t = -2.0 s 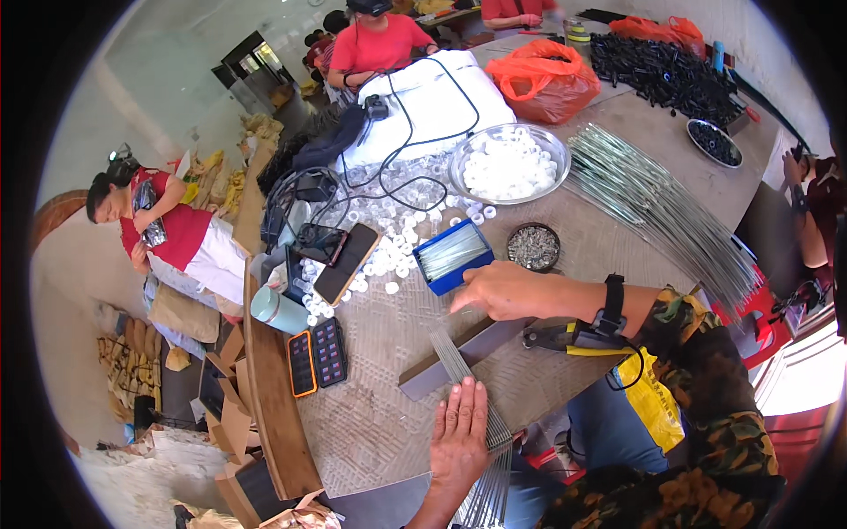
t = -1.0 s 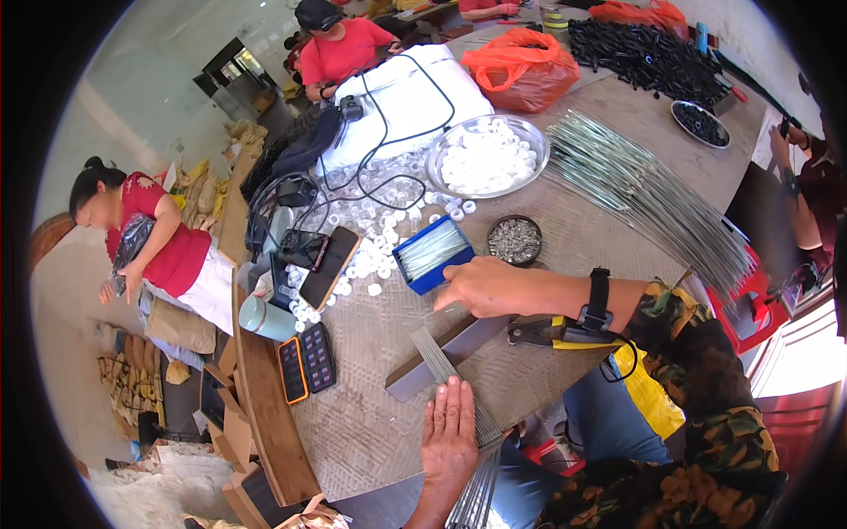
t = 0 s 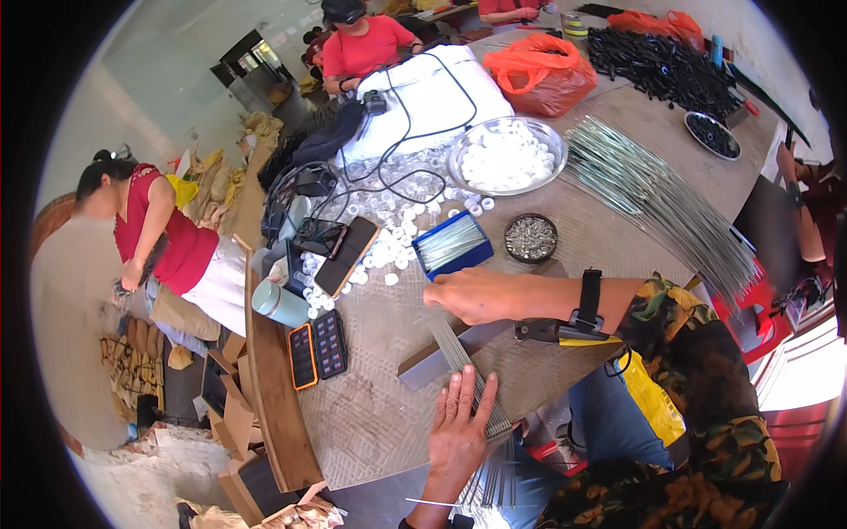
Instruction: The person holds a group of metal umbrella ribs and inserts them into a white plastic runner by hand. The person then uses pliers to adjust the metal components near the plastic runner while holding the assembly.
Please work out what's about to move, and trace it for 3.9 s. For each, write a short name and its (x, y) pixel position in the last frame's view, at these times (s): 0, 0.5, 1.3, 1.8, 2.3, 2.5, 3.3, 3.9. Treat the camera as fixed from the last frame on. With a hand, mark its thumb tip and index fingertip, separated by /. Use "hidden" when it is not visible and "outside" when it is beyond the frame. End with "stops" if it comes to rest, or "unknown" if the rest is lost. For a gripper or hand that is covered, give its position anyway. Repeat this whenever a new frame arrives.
bundle of metal umbrella ribs: (490, 413) (486, 389) (478, 396) (587, 505) (555, 451) (549, 443) (536, 436) (530, 422)
left hand: (512, 423)/(490, 378) (512, 422)/(491, 374) (507, 407)/(490, 363) (576, 486)/(553, 459) (582, 472)/(585, 468) (578, 468)/(584, 464) (567, 463)/(575, 454) (565, 462)/(571, 450)
right hand: (454, 310)/(441, 305) (496, 325)/(484, 313) (497, 436)/(487, 431) outside (545, 467)/(541, 459) (540, 459)/(536, 453) (516, 441)/(511, 438) (512, 419)/(503, 424)

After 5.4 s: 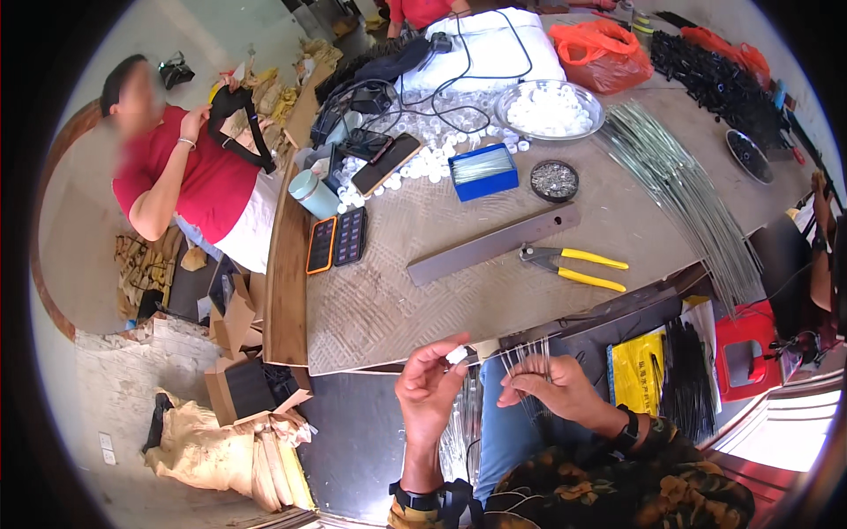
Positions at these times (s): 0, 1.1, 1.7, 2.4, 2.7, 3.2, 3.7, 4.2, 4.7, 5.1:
bundle of metal umbrella ribs: (532, 384) (519, 385) (516, 388) (515, 391) (518, 396) (501, 394) (483, 412) (477, 419) (491, 435) (484, 453)
white plastic runner: (457, 354) (477, 364) (478, 372) (470, 370) (475, 374) (465, 382) (450, 403) (445, 415) (459, 428) (455, 453)
left hand: (463, 365)/(454, 343) (483, 373)/(479, 343) (480, 379)/(477, 350) (473, 386)/(460, 358) (479, 388)/(462, 363) (464, 399)/(453, 369) (440, 420)/(448, 385) (437, 433)/(446, 401) (443, 441)/(461, 415) (439, 455)/(455, 439)
right hand: (516, 380)/(506, 384) (507, 391)/(497, 395) (501, 395)/(492, 397) (519, 383)/(524, 350) (533, 366)/(535, 354) (485, 404)/(489, 393) (478, 422)/(477, 411) (472, 430)/(473, 416) (484, 442)/(481, 429) (481, 459)/(473, 452)

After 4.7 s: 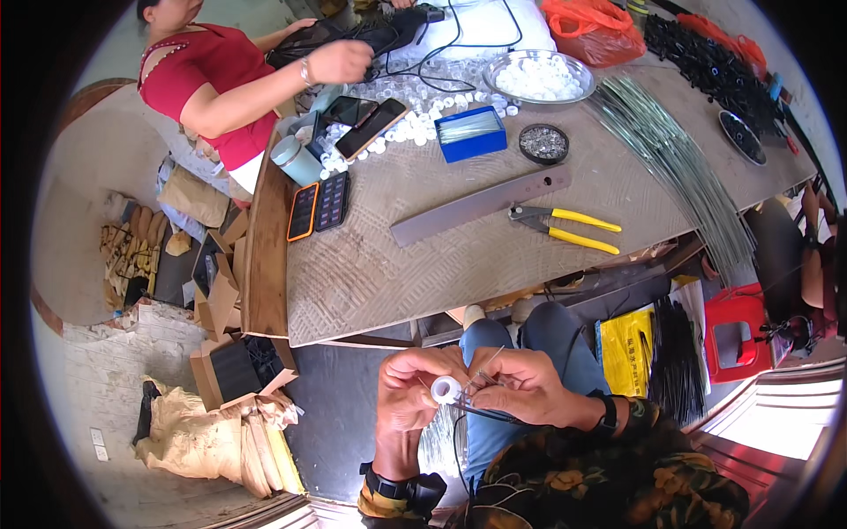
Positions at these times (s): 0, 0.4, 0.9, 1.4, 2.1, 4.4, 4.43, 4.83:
bundle of metal umbrella ribs: (482, 399) (475, 419) (501, 397) (452, 374) (446, 372) (447, 383) (447, 384) (439, 398)
white plastic runner: (446, 390) (443, 420) (488, 387) (426, 371) (423, 367) (426, 382) (424, 383) (415, 398)
left hand: (429, 406)/(448, 376) (425, 421)/(442, 403) (495, 411)/(487, 370) (427, 385)/(417, 365) (424, 378)/(415, 362) (431, 393)/(429, 366) (431, 394)/(429, 367) (422, 408)/(418, 377)
right hand: (475, 407)/(470, 393) (471, 428)/(462, 420) (491, 403)/(507, 395) (450, 388)/(451, 373) (443, 384)/(444, 376) (451, 393)/(446, 383) (450, 394)/(446, 384) (441, 413)/(440, 399)

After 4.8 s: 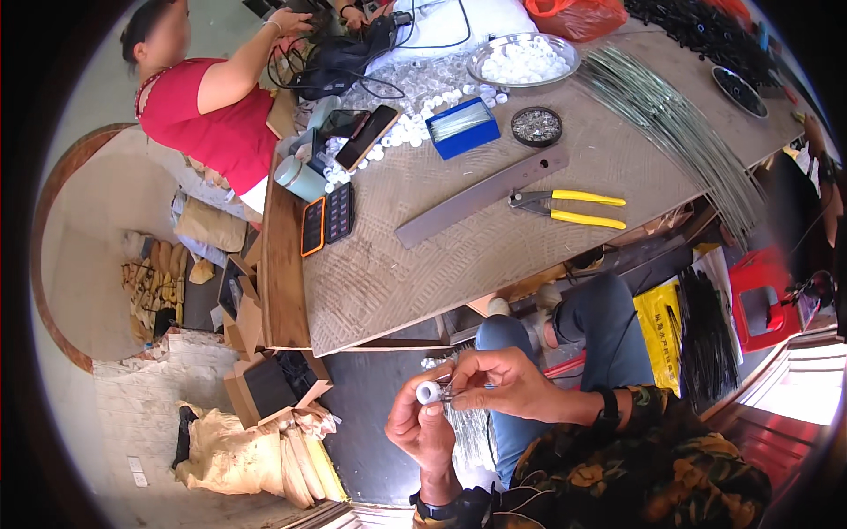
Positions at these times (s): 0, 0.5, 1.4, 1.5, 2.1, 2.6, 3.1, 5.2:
bundle of metal umbrella ribs: (453, 391) (455, 397) (459, 414) (460, 414) (435, 405) (440, 426) (463, 430) (490, 381)
white plastic runner: (429, 393) (431, 397) (435, 424) (435, 422) (367, 417) (371, 440) (391, 450) (472, 376)
left hand: (435, 402)/(432, 372) (442, 410)/(435, 378) (463, 429)/(444, 400) (468, 427)/(447, 401) (382, 409)/(374, 401) (393, 432)/(377, 424) (414, 443)/(399, 432) (464, 399)/(499, 372)
right hand: (456, 406)/(455, 393) (453, 405)/(453, 399) (471, 426)/(470, 415) (469, 426)/(469, 412) (482, 414)/(477, 394) (496, 427)/(498, 413) (507, 430)/(506, 418) (588, 232)/(595, 229)

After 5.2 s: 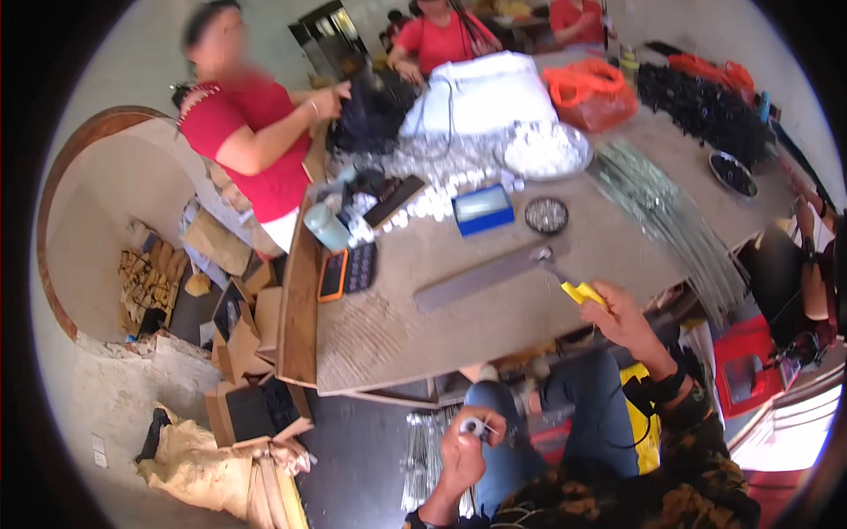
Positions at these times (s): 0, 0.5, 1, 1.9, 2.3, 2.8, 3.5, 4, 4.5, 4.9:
bundle of metal umbrella ribs: (487, 431) (499, 436) (498, 438) (521, 477) (521, 478) (531, 470) (510, 443) (500, 441) (483, 439) (477, 433)
white plastic runner: (472, 426) (479, 435) (479, 435) (504, 477) (505, 478) (514, 469) (493, 446) (486, 436) (468, 432) (457, 429)
yellow-handled pliers: (572, 284) (564, 386) (555, 412) (575, 462) (585, 464) (590, 456) (553, 425) (549, 450) (527, 454) (574, 296)
left hand: (466, 443)/(494, 426) (468, 446)/(492, 420) (478, 445)/(492, 414) (531, 502)/(541, 451) (527, 500)/(545, 452) (536, 492)/(549, 445) (521, 453)/(518, 423) (465, 444)/(512, 420) (444, 439)/(494, 428) (440, 435)/(485, 415)
right hand: (581, 314)/(587, 312) (569, 380)/(548, 362) (555, 403)/(557, 394) (607, 484)/(568, 461) (620, 463)/(585, 455) (628, 460)/(595, 453) (591, 429)/(570, 413) (584, 471)/(569, 485) (555, 476)/(555, 485) (579, 339)/(574, 336)

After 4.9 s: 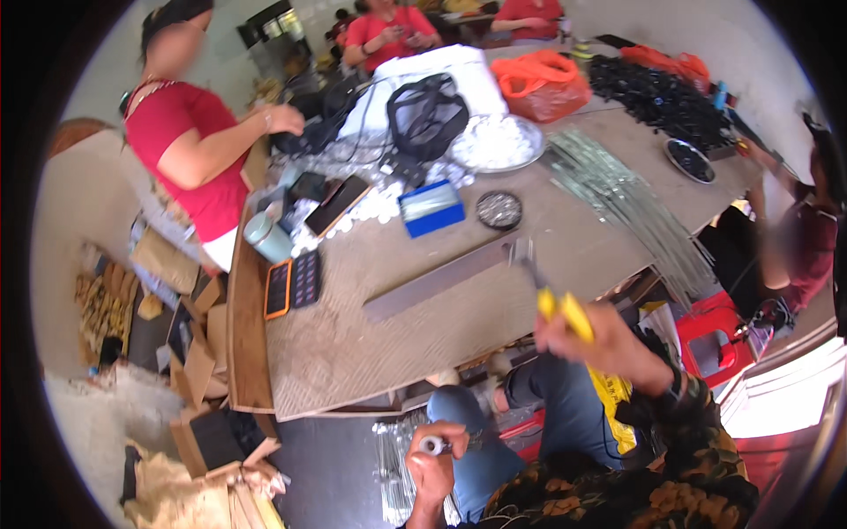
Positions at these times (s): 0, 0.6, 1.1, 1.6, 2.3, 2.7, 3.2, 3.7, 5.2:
bundle of metal umbrella ribs: (453, 447) (439, 418) (460, 428) (500, 455) (390, 464) (486, 463) (475, 455) (496, 435) (521, 442)
white plastic runner: (431, 446) (394, 399) (443, 426) (482, 456) (246, 492) hidden hidden hidden hidden
yellow-handled pliers: (547, 294) (511, 194) (515, 415) (565, 438) (538, 269) (542, 281) stops
left hand: (414, 455)/(458, 427) (368, 404)/(414, 387) (424, 437)/(468, 411) (479, 471)/(507, 437) (244, 495)/(250, 482) (321, 451)/(333, 450) (450, 432)/(448, 413) (474, 442)/(486, 426) (517, 444)/(519, 447)
right hand: (552, 338)/(547, 335) (517, 209)/(527, 199) (565, 430)/(549, 406) (610, 445)/(595, 422) (547, 292)/(551, 267) (532, 456)/(502, 437) (515, 476)/(510, 456) (505, 438)/(506, 433) (531, 453)/(536, 450)

